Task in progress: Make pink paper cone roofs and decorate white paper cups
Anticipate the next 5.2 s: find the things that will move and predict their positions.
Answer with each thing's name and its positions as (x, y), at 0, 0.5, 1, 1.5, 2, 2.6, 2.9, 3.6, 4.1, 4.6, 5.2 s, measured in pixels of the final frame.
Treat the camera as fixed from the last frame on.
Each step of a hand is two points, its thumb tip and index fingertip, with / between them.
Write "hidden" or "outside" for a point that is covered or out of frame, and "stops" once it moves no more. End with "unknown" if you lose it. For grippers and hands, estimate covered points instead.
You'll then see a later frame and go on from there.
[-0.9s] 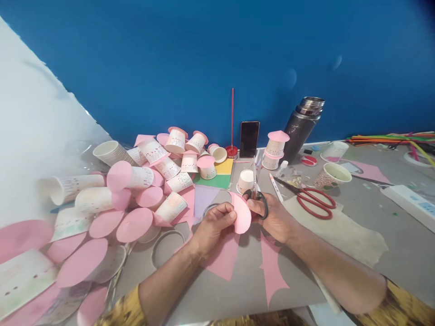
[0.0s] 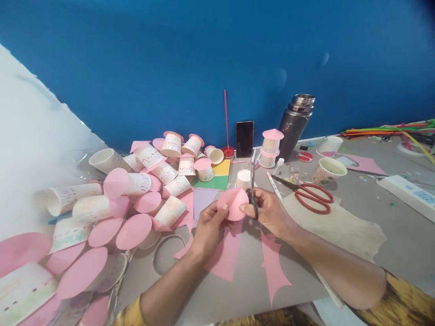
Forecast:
pink paper circle: (233, 204) (226, 203) (221, 200) (207, 192) (207, 193) (209, 194) stops
black-handled scissors: (253, 190) (248, 192) (244, 197) (241, 207) (236, 219) stops
left hand: (233, 204)/(235, 207) (228, 201)/(228, 202) (221, 198)/(219, 197) (206, 192)/(202, 189) (201, 193)/(198, 188) (205, 193)/(200, 189) stops
right hand: (239, 209)/(246, 206) (236, 210)/(240, 205) (232, 217)/(237, 212) (230, 221)/(239, 221) (229, 236)/(248, 232) (227, 237)/(247, 235) (228, 237)/(248, 233) stops

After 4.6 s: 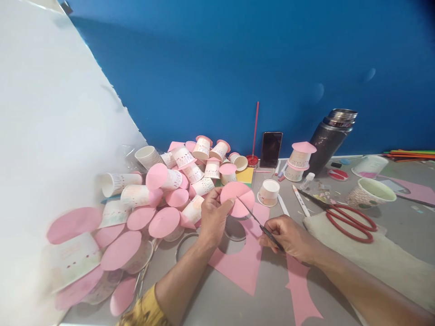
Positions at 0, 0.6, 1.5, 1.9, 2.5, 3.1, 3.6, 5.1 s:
pink paper circle: (237, 199) (238, 199) (238, 199) (262, 224) (263, 222) (240, 196) (254, 208) (255, 217)
black-handled scissors: (262, 227) (263, 228) (268, 221) (275, 226) (286, 233) (266, 213) stops
left hand: (235, 197)/(230, 192) (236, 198)/(230, 193) (239, 198)/(235, 193) (263, 223)/(263, 215) (267, 223)/(262, 214) (243, 201)/(234, 199) (254, 212)/(246, 208) (263, 225)/(261, 223)
right hand: (254, 241)/(276, 247) (253, 242)/(276, 248) (256, 229)/(272, 236) (262, 227)/(268, 234) (264, 236)/(260, 230) (268, 217)/(269, 226) (276, 199)/(272, 214) (264, 217)/(267, 213)

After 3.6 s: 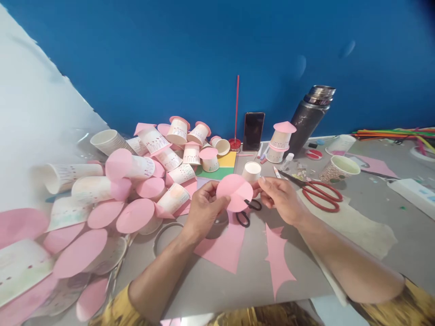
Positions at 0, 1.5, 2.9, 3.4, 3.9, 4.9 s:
pink paper circle: (235, 192) (235, 202) (234, 212) (236, 215) (237, 220) (241, 222)
left hand: (234, 196)/(226, 193) (244, 208)/(242, 207) (239, 203)/(230, 198) (241, 203)/(231, 206) (240, 207)/(235, 210) (242, 213)/(240, 213)
right hand: (255, 181)/(253, 197) (245, 200)/(247, 196) (241, 210)/(253, 216) (244, 212)/(253, 217) (244, 215)/(253, 219) (245, 213)/(258, 222)

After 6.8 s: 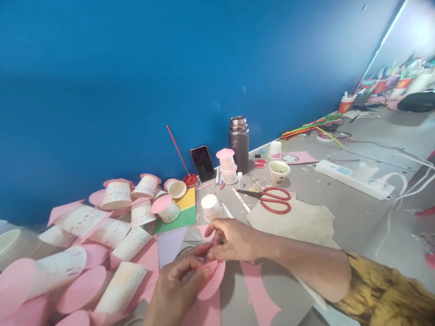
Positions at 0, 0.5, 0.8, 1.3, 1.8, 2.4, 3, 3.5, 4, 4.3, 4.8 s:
pink paper circle: (211, 275) (211, 269) (212, 275) (210, 271) (205, 267) (208, 270) (204, 263) (202, 260) (199, 255) (200, 252) (207, 261)
white glue stick: (240, 178) (240, 178) (240, 178) (240, 178) (240, 178) (240, 178) (240, 178) (239, 178) (211, 234) (218, 232) (217, 239)
left hand: (211, 263)/(205, 278) (211, 263)/(204, 280) (212, 266)/(207, 281) (210, 265)/(204, 280) (206, 262)/(200, 277) (211, 268)/(204, 285) (205, 259)/(197, 275) (199, 252)/(194, 265) (195, 247)/(193, 257) (197, 248)/(197, 255) (202, 254)/(203, 261)
right hand: (207, 260)/(204, 237) (205, 260)/(201, 234) (205, 260)/(202, 241) (205, 259)/(202, 247) (211, 261)/(198, 253) (209, 261)/(203, 254) (207, 255)/(203, 240) (238, 183)/(241, 176) (212, 240)/(207, 235) (218, 235)/(217, 231) (215, 244)/(214, 240)

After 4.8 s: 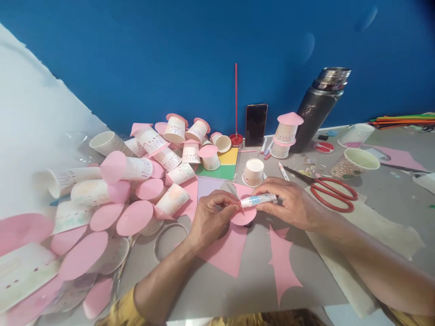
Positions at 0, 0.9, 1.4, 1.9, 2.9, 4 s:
pink paper circle: (243, 213) (241, 214) (241, 213) (241, 210) (249, 223) (250, 210)
white glue stick: (258, 200) (255, 209) (256, 210) (267, 184) (268, 197) (282, 197)
left hand: (240, 205)/(240, 211) (233, 206)/(232, 212) (234, 205)/(231, 212) (238, 202)/(230, 211) (246, 215)/(235, 221) (222, 189)/(243, 195)
right hand: (255, 203)/(254, 199) (252, 209)/(249, 207) (252, 210)/(250, 209) (265, 189)/(263, 184) (250, 209)/(252, 211) (256, 198)/(262, 205)

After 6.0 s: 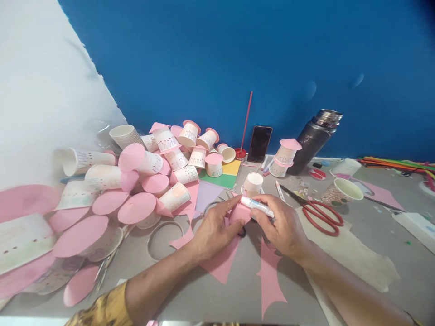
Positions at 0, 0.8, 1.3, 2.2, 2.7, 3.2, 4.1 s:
white glue stick: (257, 206) (258, 206) (252, 211) (254, 209) (253, 210) (254, 213) (267, 206)
left hand: (244, 219)/(248, 197) (240, 206)/(245, 201) (234, 207)/(238, 210) (235, 206)/(236, 212) (238, 207)/(241, 207) (238, 208)/(242, 212) (245, 205)/(246, 211)
right hand: (256, 207)/(252, 202) (257, 206)/(254, 204) (252, 211)/(249, 210) (252, 209)/(250, 208) (250, 210)/(250, 210) (249, 209)/(252, 212) (247, 215)/(248, 206)

